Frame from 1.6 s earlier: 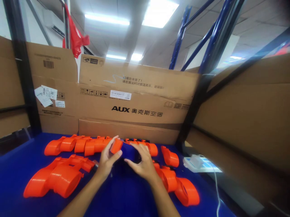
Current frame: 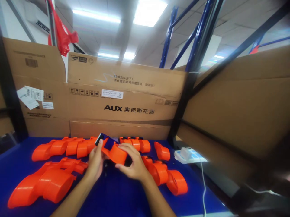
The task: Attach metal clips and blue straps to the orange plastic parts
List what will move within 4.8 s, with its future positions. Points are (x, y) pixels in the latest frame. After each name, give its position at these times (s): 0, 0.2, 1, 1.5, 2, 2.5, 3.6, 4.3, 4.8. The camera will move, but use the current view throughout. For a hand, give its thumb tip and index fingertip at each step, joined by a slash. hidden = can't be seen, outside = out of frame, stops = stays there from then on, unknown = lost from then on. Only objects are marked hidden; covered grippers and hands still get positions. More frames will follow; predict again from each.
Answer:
orange plastic tape dispenser: (113, 151) (116, 150) (153, 139) (153, 147) stops
orange plastic tape dispenser: (162, 152) (162, 152) (162, 152) (162, 152) (161, 145) (120, 143) (98, 150) (97, 151) (107, 162)
left hand: (102, 139)/(105, 145) (102, 140)/(107, 145) (103, 142)/(109, 140) (104, 143)/(109, 142) (107, 143)/(111, 143) (110, 144)/(113, 142) (97, 139)/(103, 140) (99, 139)/(102, 144) (110, 146)/(110, 141)
right hand: (118, 166)/(120, 146) (119, 162)/(123, 149) (153, 132)/(159, 137) (153, 138)/(158, 139) (158, 139)/(163, 139) (120, 141)/(124, 138) (104, 163)/(100, 157) (107, 157)/(106, 155) (126, 141)/(128, 142)

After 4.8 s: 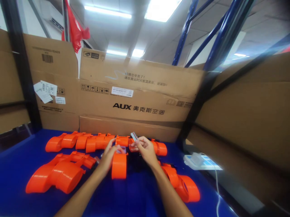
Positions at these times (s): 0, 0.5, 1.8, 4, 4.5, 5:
orange plastic tape dispenser: (120, 162) (120, 165) (120, 163) hidden (109, 157) (113, 161)
thin metal clip: (135, 137) (133, 139) (125, 140) hidden (116, 134) (120, 137)
right hand: (135, 141)/(137, 142) (137, 140)/(137, 139) (135, 142)/(133, 142) (128, 162)/(124, 163) (133, 154)/(133, 155) (130, 161)/(131, 158)

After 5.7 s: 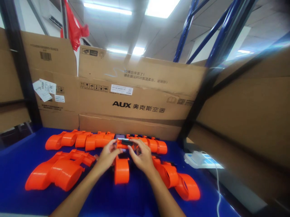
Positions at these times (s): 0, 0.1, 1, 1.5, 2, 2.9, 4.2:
orange plastic tape dispenser: (121, 165) (121, 166) (116, 167) (117, 167) (117, 166) (119, 166) (118, 176)
black clip piece: (127, 143) (126, 143) (119, 141) (119, 141) (119, 141) (120, 141) (127, 147)
right hand: (130, 146)/(130, 140) (129, 147)/(128, 141) (136, 155)/(135, 154) (133, 157)/(132, 154) (129, 149)/(132, 147) (127, 149)/(128, 146) (134, 144)/(128, 138)

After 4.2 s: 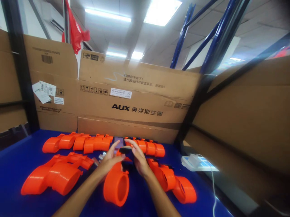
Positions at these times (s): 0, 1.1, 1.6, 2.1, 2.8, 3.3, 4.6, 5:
orange plastic tape dispenser: (117, 180) (117, 181) (110, 168) (112, 171) (114, 170) (116, 171) (126, 155) (126, 154)
blue strap: hidden hidden hidden hidden (128, 152) (127, 152) (134, 151) (133, 152)
left hand: (125, 154)/(121, 139) (125, 155)/(127, 146) (110, 141)/(118, 141) (112, 143)/(119, 141) (112, 141)/(121, 140) unknown
right hand: (133, 147)/(127, 140) (128, 146)/(127, 148) (123, 171)/(126, 171) unknown

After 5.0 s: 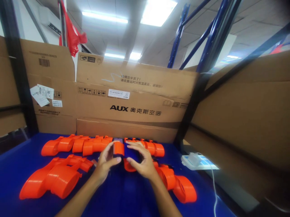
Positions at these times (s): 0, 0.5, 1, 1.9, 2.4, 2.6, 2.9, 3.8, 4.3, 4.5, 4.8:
orange plastic tape dispenser: (124, 155) (119, 153) (118, 152) (129, 165) (122, 150) (126, 150) (131, 153) (170, 151) (166, 151) stops
black clip piece: hidden hidden hidden (118, 147) (106, 140) (106, 145) (118, 140) hidden hidden hidden hidden
blue strap: (132, 153) (131, 156) (128, 156) (127, 150) (115, 145) (119, 147) (125, 147) hidden hidden hidden hidden
left hand: (120, 157)/(117, 142) (120, 165)/(118, 140) (120, 153)/(117, 146) (120, 153)/(118, 145) (110, 143)/(110, 145) (111, 144)/(112, 146) (110, 143)/(114, 145) (124, 158)/(124, 161) (105, 149)/(111, 135) (104, 151)/(112, 140) (105, 150)/(111, 138)
right hand: (128, 158)/(128, 146) (126, 166)/(129, 145) (124, 164)/(126, 146) (132, 148)/(126, 151) (126, 157)/(128, 149) (131, 152)/(132, 147) (140, 158)/(139, 154) (168, 147)/(170, 154) (160, 135)/(162, 133) (144, 133)/(143, 133) (133, 134)/(132, 136)

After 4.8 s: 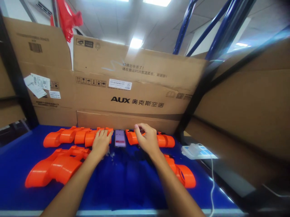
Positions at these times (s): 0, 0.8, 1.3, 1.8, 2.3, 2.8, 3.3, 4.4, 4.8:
orange plastic tape dispenser: (106, 134) (132, 146) (115, 147) (104, 142) (106, 144) (105, 145) (107, 148) (113, 158) (115, 157)
thin metal clip: hidden hidden hidden hidden hidden hidden (121, 147) (130, 133) (126, 132)
left hand: (107, 142)/(113, 130) (127, 160)/(135, 147) (115, 134)/(115, 129) (105, 129)/(104, 126) (108, 130)/(107, 126) (109, 130)/(108, 126) (109, 132)/(109, 130) (118, 136)/(119, 133) (119, 135)/(119, 132)
right hand: (136, 126)/(134, 128) (135, 129)/(133, 129) (128, 132)/(125, 130) (117, 161)/(116, 157) (113, 160)/(113, 154) (115, 162)/(115, 155) (123, 143)/(123, 147) (133, 133)/(132, 135) (132, 133)/(129, 132)

